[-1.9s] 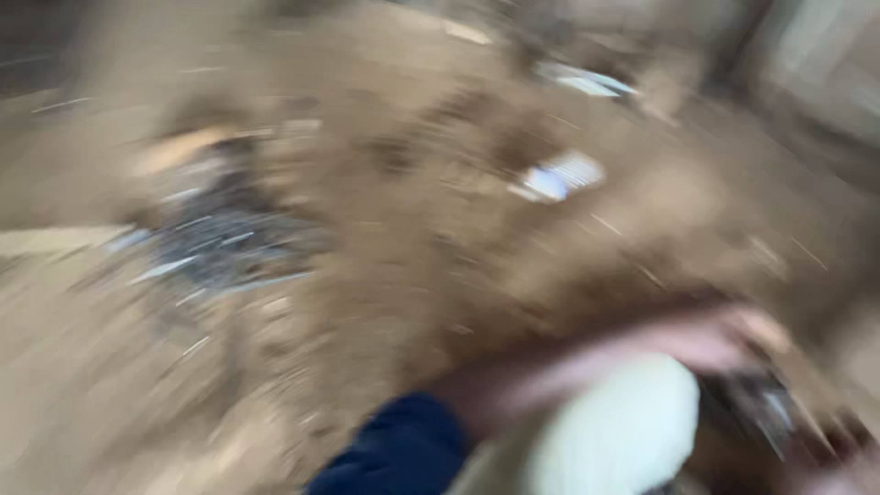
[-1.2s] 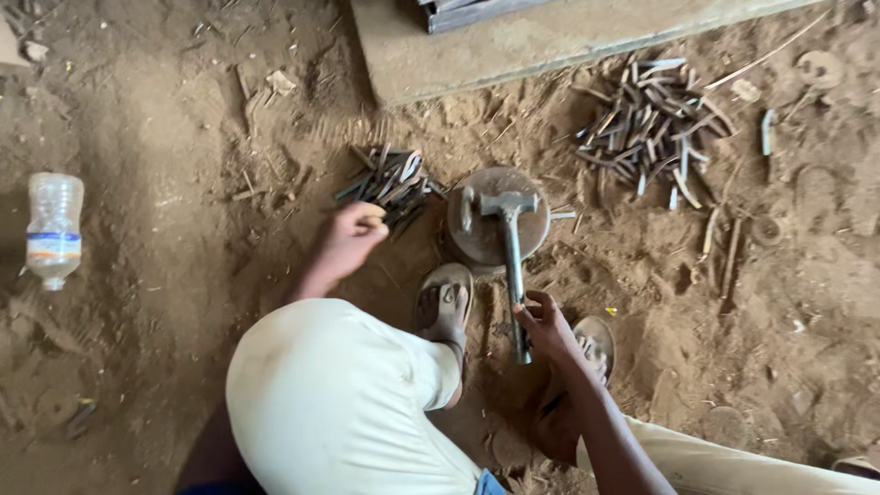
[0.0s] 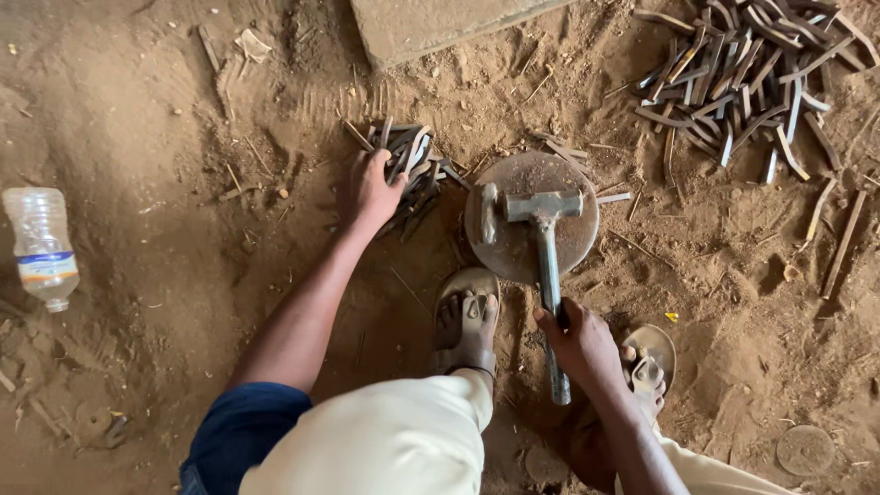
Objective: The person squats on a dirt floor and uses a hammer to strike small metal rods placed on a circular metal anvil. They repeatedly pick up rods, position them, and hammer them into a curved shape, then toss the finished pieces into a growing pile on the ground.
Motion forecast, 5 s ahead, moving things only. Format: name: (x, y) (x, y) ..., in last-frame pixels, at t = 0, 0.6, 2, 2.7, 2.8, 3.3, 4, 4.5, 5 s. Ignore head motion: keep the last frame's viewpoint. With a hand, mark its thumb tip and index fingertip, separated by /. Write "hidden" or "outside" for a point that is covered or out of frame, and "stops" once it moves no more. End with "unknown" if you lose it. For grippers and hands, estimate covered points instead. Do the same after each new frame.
steel hammer: (547, 268) (548, 270) (603, 276) (667, 294) (609, 278) (590, 285) (578, 269) (605, 275) (581, 284)
small metal rod: hidden (409, 150) (510, 211) (511, 213) (511, 213) (502, 226) (511, 220) stops
left hand: (405, 174)/(387, 154) (407, 164)/(394, 162) (481, 206)/(474, 221) (494, 207)/(484, 218) (493, 209)/(488, 215) (494, 225)/(471, 231) (493, 220)/(481, 233) (493, 221)/(485, 233) (489, 210)/(474, 235)
right hand: (540, 312)/(561, 324) (538, 312)/(559, 329) (584, 304)/(580, 301) (622, 342)/(602, 315) (571, 295)/(568, 300) (580, 303)/(588, 317) (573, 301)/(573, 285) (591, 302)/(584, 309) (577, 306)/(568, 318)

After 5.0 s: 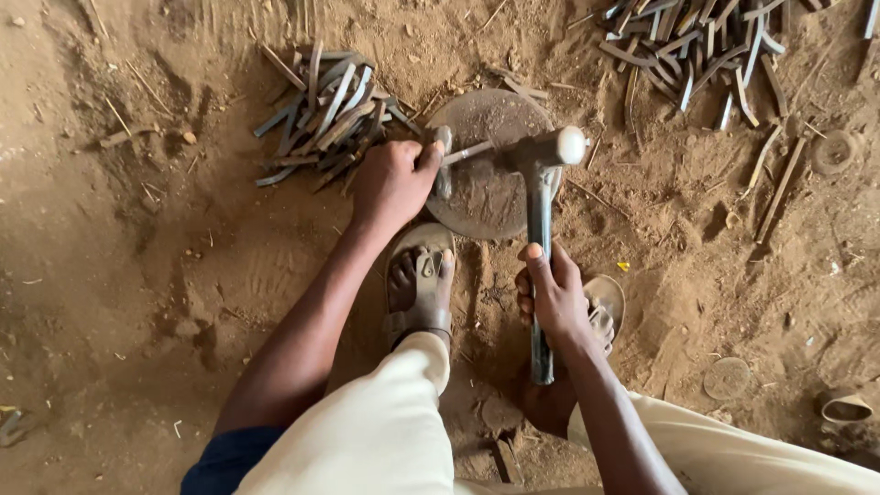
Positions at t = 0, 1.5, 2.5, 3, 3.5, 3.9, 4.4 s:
steel hammer: (539, 223) (531, 212) (535, 221) (549, 220) (668, 237) (560, 225) (534, 234)
small metal rod: (461, 154) (461, 162) (465, 165) stops
left hand: (440, 144)/(424, 173) (440, 153)/(432, 185) (439, 155)/(428, 185) (436, 159)/(423, 191) (443, 166)/(430, 183) (438, 166)/(430, 179) (437, 158)/(421, 189)
right hand: (534, 247)/(524, 260) (526, 242)/(521, 247) (529, 250)/(519, 255) (532, 251)/(532, 227) (619, 278)/(607, 258) (544, 258)/(540, 263) (529, 253)/(526, 262)

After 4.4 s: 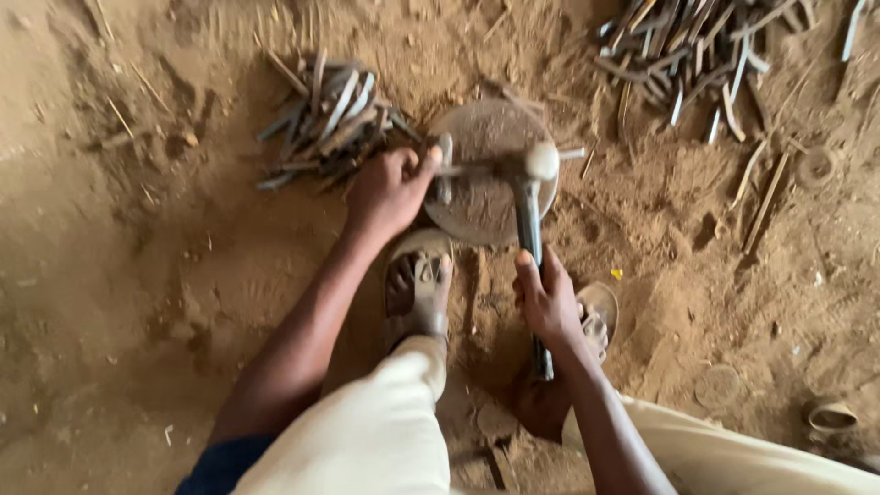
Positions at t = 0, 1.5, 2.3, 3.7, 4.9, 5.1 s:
steel hammer: (529, 231) (525, 219) (525, 219) (525, 219) (523, 237) (603, 227)
small metal rod: (459, 170) (334, 121) stops
small metal rod: (677, 104) (677, 104) (669, 116) (434, 216) (465, 165) (462, 168)
left hand: (435, 159)/(418, 189) (437, 299)/(432, 285) (404, 281)/(399, 266) (414, 223)/(410, 222) (445, 156)/(441, 163) (448, 156)/(439, 161)
right hand: (523, 252)/(521, 261) (584, 221)/(565, 229) (660, 137)/(655, 154) (502, 248)/(514, 250) (510, 265)/(522, 248) (577, 264)/(581, 242)

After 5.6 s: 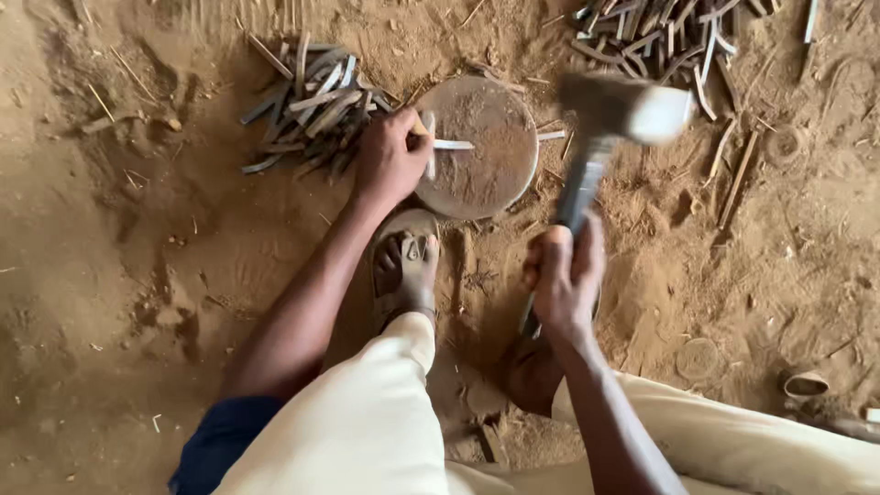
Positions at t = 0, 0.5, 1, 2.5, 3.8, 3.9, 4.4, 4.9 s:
steel hammer: (580, 186) (548, 192) (517, 211) (506, 191) (506, 180) (506, 180) (506, 180) (499, 199)
small rusty metal rod: (602, 88) (602, 88) (602, 88) (602, 88) (603, 91) (606, 87) (446, 210) (424, 162)
left hand: (429, 131)/(424, 141) (426, 135)/(425, 137) (433, 137)/(432, 132) (438, 284)/(434, 267) (432, 303)/(430, 287) (434, 299)/(431, 284) (435, 191)/(429, 192) (410, 157)/(404, 158)
right hand: (560, 223)/(558, 214) (537, 221)/(533, 226) (509, 240)/(509, 238) (495, 243)/(518, 214) (591, 119)/(599, 129) (593, 114)/(595, 119) (459, 221)/(471, 213) (488, 254)/(518, 226)

